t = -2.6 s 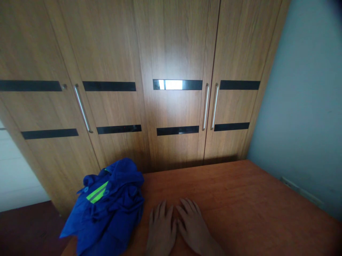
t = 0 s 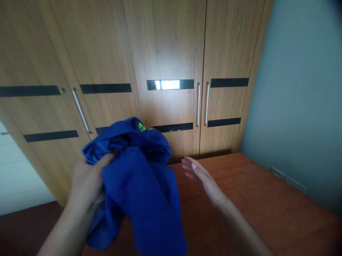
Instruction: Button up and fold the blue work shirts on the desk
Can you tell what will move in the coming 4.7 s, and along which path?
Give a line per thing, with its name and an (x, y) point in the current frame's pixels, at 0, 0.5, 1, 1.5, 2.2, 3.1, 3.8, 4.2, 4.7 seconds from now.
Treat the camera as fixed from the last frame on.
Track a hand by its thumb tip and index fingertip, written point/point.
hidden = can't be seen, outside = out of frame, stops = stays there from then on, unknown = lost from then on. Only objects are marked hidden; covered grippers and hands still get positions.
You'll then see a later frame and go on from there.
blue work shirt with neon stripes: hidden (187, 207) (187, 212) (182, 210) (184, 204) (179, 208) (179, 197) (172, 157) (175, 206)
right hand: (192, 167)/(185, 160) (199, 192)/(192, 181) (202, 175)/(200, 177) (197, 173)/(193, 167) (200, 154)/(197, 156) (200, 186)/(201, 184) (213, 143)/(207, 140) (214, 63)/(209, 53) (180, 142)/(180, 137)

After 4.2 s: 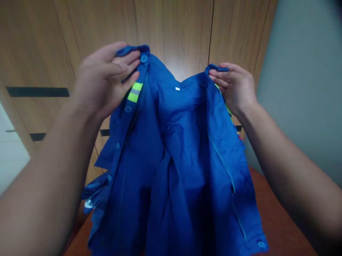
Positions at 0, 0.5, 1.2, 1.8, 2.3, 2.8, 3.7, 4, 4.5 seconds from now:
blue work shirt with neon stripes: (179, 164) (177, 211) (176, 216) (179, 220) (176, 223) (185, 214) (183, 221) (182, 219) (185, 215)
left hand: (126, 73)/(131, 52) (166, 159)/(166, 146) (112, 231)/(118, 217) unknown
right hand: (221, 77)/(216, 67) (184, 147)/(183, 143) (213, 214)/(213, 199) (243, 207)/(245, 207) (254, 197)/(255, 196) (201, 254)/(194, 249) (197, 216)/(191, 205) (181, 230)/(181, 210) (198, 234)/(188, 215)

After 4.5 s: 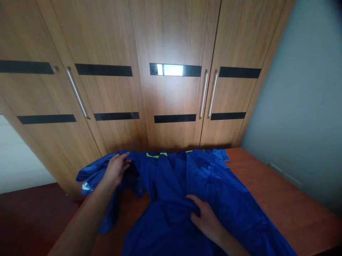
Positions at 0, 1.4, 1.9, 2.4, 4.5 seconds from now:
left hand: (130, 155)/(128, 157) (133, 188)/(136, 187) (162, 234)/(167, 229) (164, 233)/(165, 216) unknown
right hand: (194, 215)/(184, 198) (177, 224)/(172, 205) (190, 244)/(179, 234) (190, 220)/(186, 221) (188, 228)/(180, 227)

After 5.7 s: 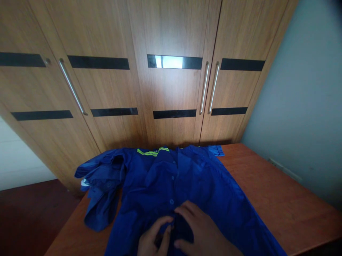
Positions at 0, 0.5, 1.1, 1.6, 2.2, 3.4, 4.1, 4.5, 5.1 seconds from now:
right hand: (182, 239)/(175, 212) (198, 195)/(196, 196) (186, 203)/(183, 204) (183, 207)/(179, 211) (185, 208)/(179, 207) (187, 215)/(179, 209) (187, 228)/(184, 233) (182, 200)/(185, 202) (187, 191)/(185, 184)

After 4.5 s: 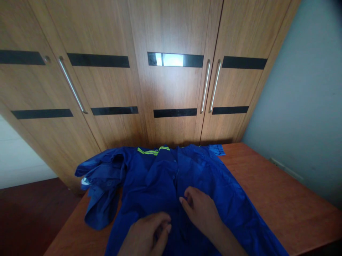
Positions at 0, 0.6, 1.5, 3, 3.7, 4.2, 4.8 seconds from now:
right hand: (182, 199)/(185, 201) (187, 190)/(186, 183) (199, 189)/(194, 187) (185, 181)/(179, 179) (179, 180)/(176, 175) (185, 194)/(189, 197) (197, 198)/(190, 185)

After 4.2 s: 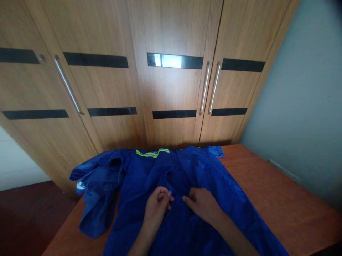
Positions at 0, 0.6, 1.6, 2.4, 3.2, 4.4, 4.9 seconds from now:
left hand: (172, 192)/(170, 196) (171, 190)/(169, 193) (176, 192)/(175, 194) (181, 193)/(184, 195) (181, 190)/(181, 193) (179, 199)/(182, 202) (173, 210)/(179, 214)
right hand: (186, 199)/(189, 202) (198, 203)/(191, 189) (192, 185)/(195, 191) (187, 192)/(185, 192) (185, 199)/(177, 195) (186, 185)/(186, 186) (194, 173)/(190, 169)

